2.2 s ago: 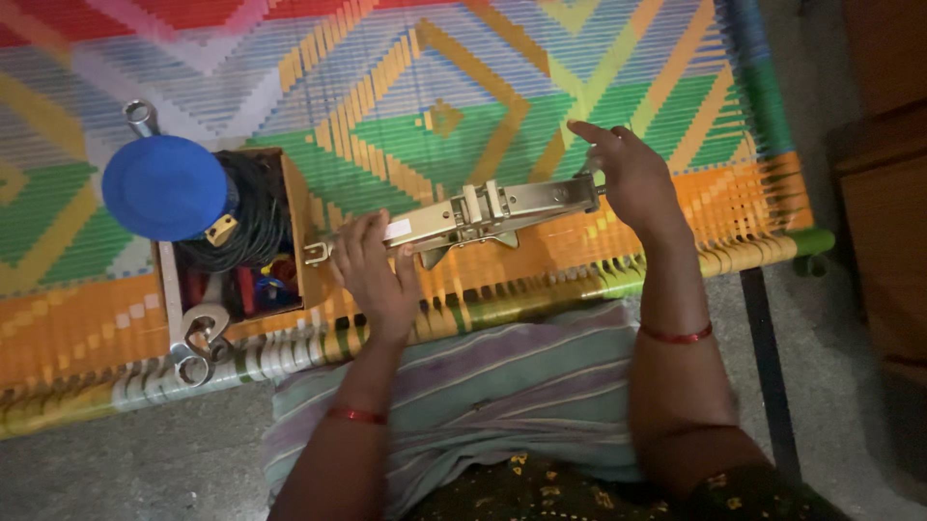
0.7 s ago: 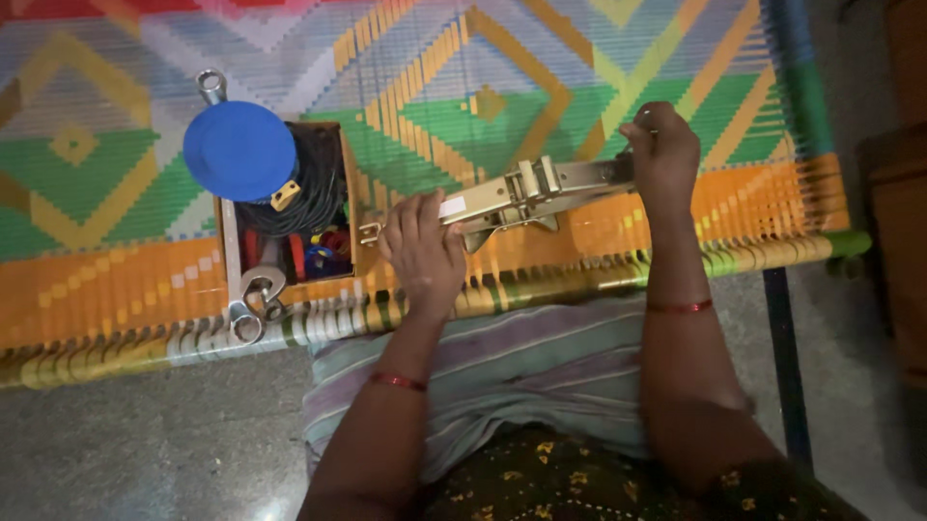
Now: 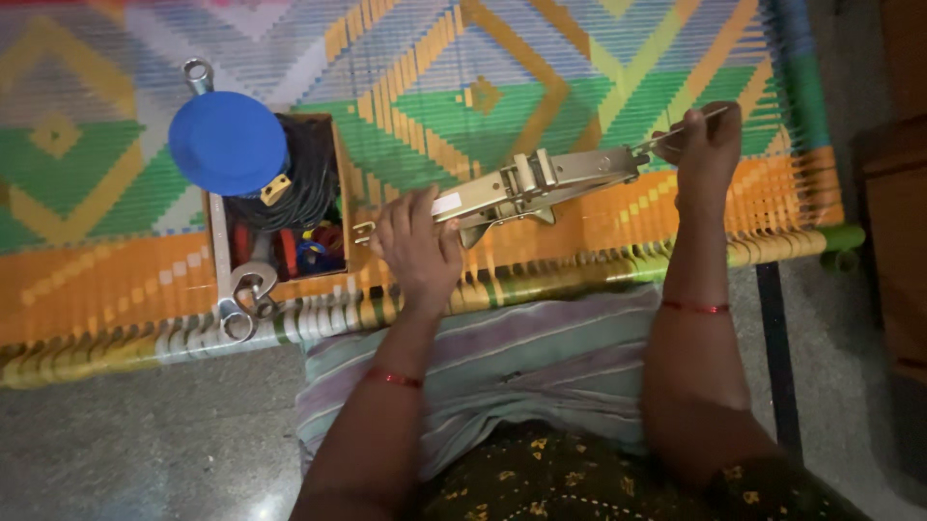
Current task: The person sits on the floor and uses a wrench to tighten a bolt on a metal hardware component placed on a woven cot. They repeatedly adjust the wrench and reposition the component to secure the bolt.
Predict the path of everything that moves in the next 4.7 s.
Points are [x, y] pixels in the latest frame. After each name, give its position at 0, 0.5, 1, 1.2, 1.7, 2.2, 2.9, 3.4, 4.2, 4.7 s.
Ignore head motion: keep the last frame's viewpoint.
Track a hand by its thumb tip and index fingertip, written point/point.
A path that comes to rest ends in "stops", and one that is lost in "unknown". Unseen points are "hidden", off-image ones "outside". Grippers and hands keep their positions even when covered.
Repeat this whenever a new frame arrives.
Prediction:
metal scissor jack: [524, 184] [521, 180] [516, 183] [515, 182] [517, 183] [513, 186] [517, 187] [513, 186] [497, 158] [500, 153]
small open-ended wrench: [681, 130] [677, 158] [670, 160] [663, 160] [657, 155] [652, 162] [669, 160] [675, 163] [549, 211] hidden
left hand: [453, 222]/[432, 187] [447, 221]/[429, 185] [448, 219]/[428, 186] [447, 221]/[426, 187] [446, 220]/[426, 186] [439, 221]/[420, 186] [444, 223]/[425, 188] [445, 223]/[426, 187] [469, 226]/[440, 214] [501, 249]/[495, 251]
right hand: [692, 112]/[699, 113] [695, 135]/[695, 138] [678, 144]/[688, 145] [666, 148]/[679, 143] [657, 143]/[666, 141] [646, 152]/[661, 150] [664, 150]/[679, 141] [671, 151]/[684, 153] [547, 188]/[545, 166] [508, 208]/[497, 185]

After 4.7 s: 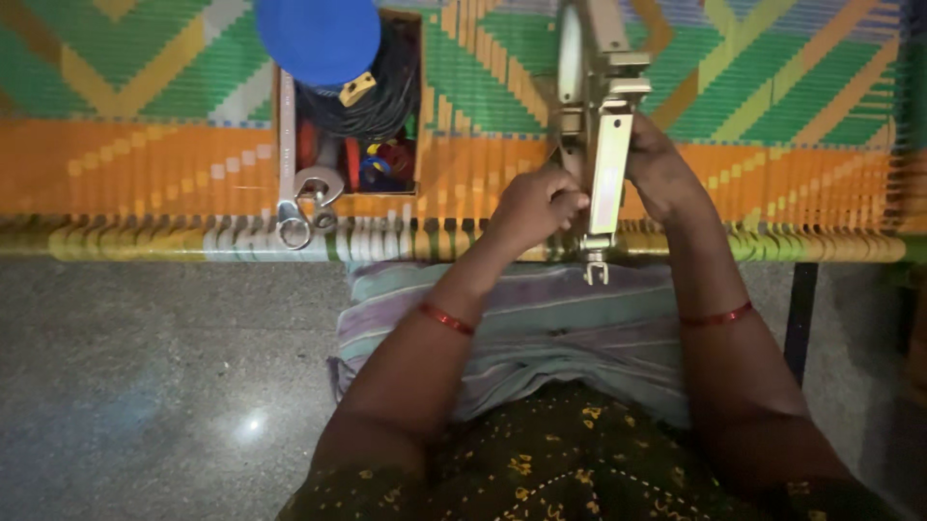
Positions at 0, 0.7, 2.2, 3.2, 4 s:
metal scissor jack: [608, 90] [584, 94] [629, 120] stops
small open-ended wrench: hidden hidden [797, 129] [786, 117] [775, 118]
left hand: [586, 198]/[577, 200] [535, 166]/[534, 146] [513, 148]/[515, 103] stops
right hand: [602, 154]/[595, 126] [577, 175]/[634, 88] [813, 123]/[839, 108] [758, 123]/[797, 110] [743, 122]/[781, 110]

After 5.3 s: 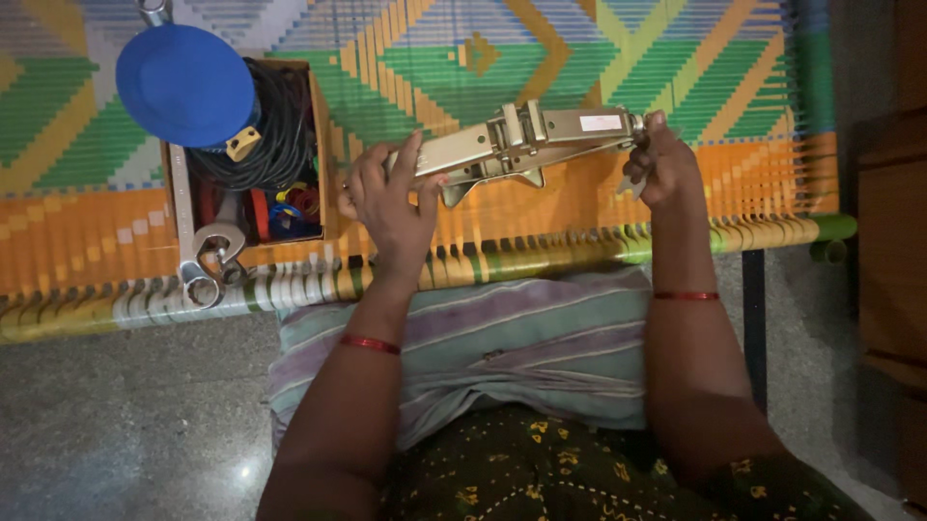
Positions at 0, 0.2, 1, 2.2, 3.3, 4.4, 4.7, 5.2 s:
small open-ended wrench: [642, 162] [642, 159] [657, 154] [666, 121] [675, 137] [676, 123] [668, 122] [663, 119]
right hand: [662, 113]/[647, 125] [660, 121]/[647, 111] [665, 110]/[660, 106] [641, 119]/[678, 103] [689, 119]/[710, 119] [664, 114]/[699, 104] [643, 117]/[682, 106] [643, 118]/[676, 95]

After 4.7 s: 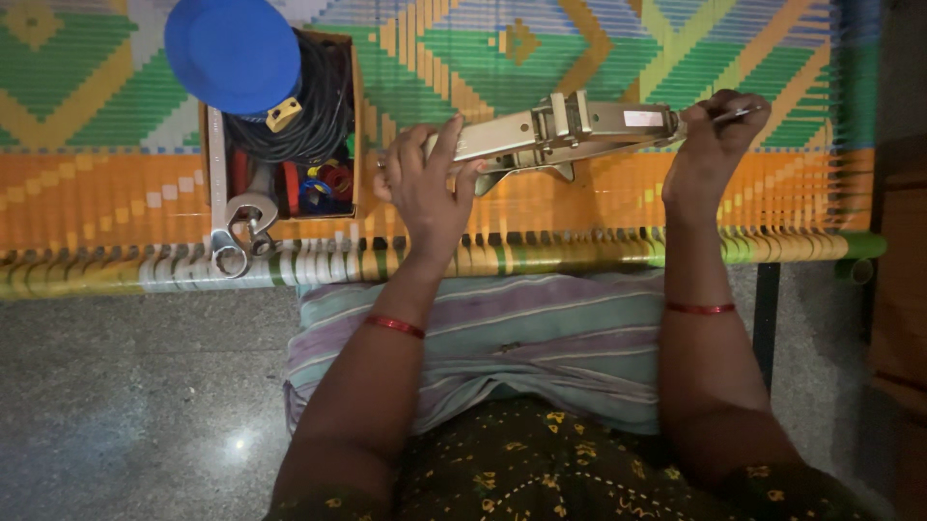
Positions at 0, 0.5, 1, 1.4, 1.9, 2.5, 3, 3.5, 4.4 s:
small open-ended wrench: [716, 122] [709, 118] [717, 155] [724, 129] [717, 130] [684, 140] [724, 136] [716, 134] [717, 115]
right hand: [690, 114]/[732, 106] [688, 116]/[726, 94] [736, 140]/[745, 126] [733, 119]/[763, 117] [717, 121]/[746, 118] [680, 129]/[706, 116] [726, 131]/[755, 108] [726, 128]/[749, 114] [702, 118]/[734, 102]

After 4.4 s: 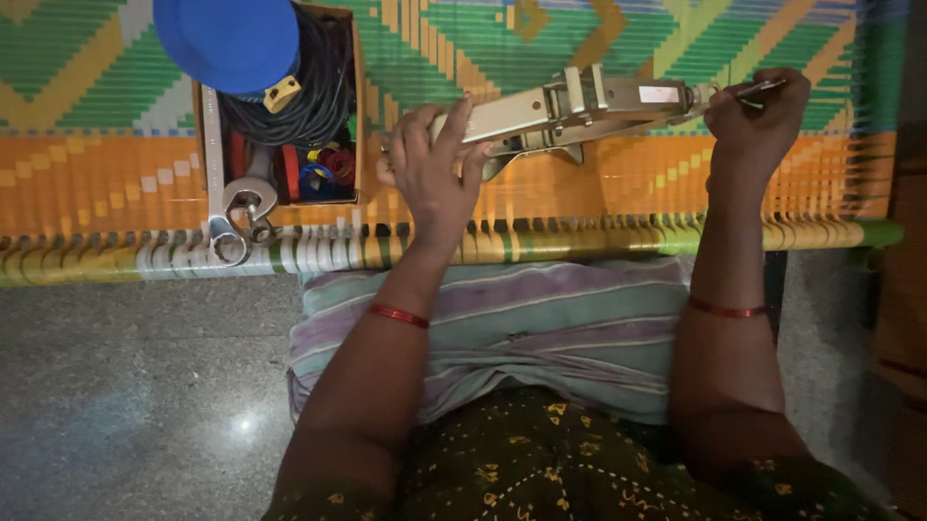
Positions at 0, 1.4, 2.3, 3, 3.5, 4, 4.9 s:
small open-ended wrench: [739, 97] [751, 69] [737, 65] [732, 67] [731, 63] [836, 75] [728, 134]
right hand: [722, 101]/[757, 83] [764, 55]/[811, 25] [727, 58]/[771, 25] [710, 64]/[758, 14] [710, 59]/[751, 26] [842, 68]/[858, 61] [722, 102]/[717, 95]

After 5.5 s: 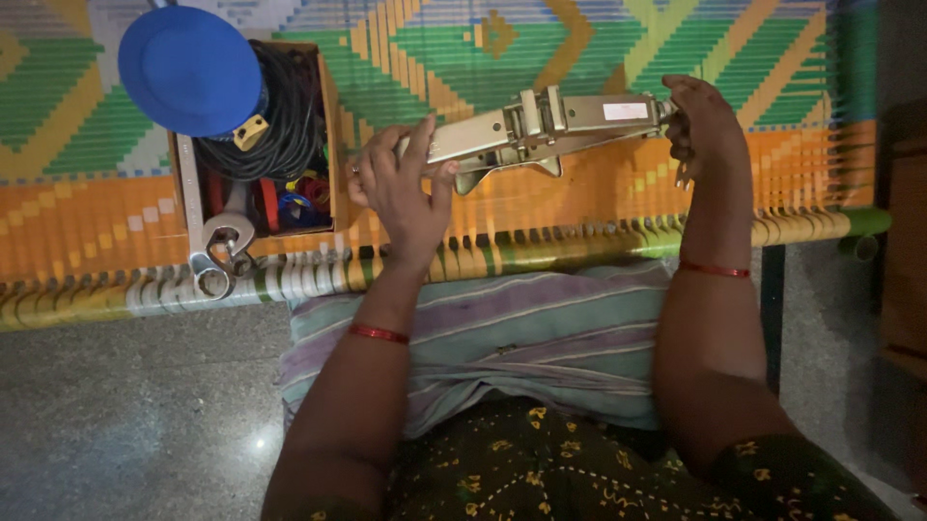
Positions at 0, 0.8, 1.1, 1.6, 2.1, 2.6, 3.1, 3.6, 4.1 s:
metal scissor jack: [533, 123] [535, 123] [536, 126] [537, 132] [539, 130] [560, 122] [600, 123] stops
small open-ended wrench: [687, 149] [694, 145] [695, 150] [730, 133] [618, 116] [478, 179] [455, 173] [441, 179] [423, 187]
left hand: [455, 161]/[430, 122] [454, 160]/[427, 123] [453, 161]/[431, 119] [389, 195]/[384, 191] [366, 187]/[380, 171] [383, 173]/[399, 163] [411, 168]/[439, 161] [399, 160]/[425, 156] [396, 162]/[422, 157]
right hand: [684, 88]/[669, 81] [686, 86]/[668, 96] [684, 93]/[676, 106] [728, 88]/[734, 79] [616, 109]/[646, 68] [495, 165]/[487, 149] [484, 160]/[473, 145] [470, 167]/[460, 159] [436, 194]/[427, 182]

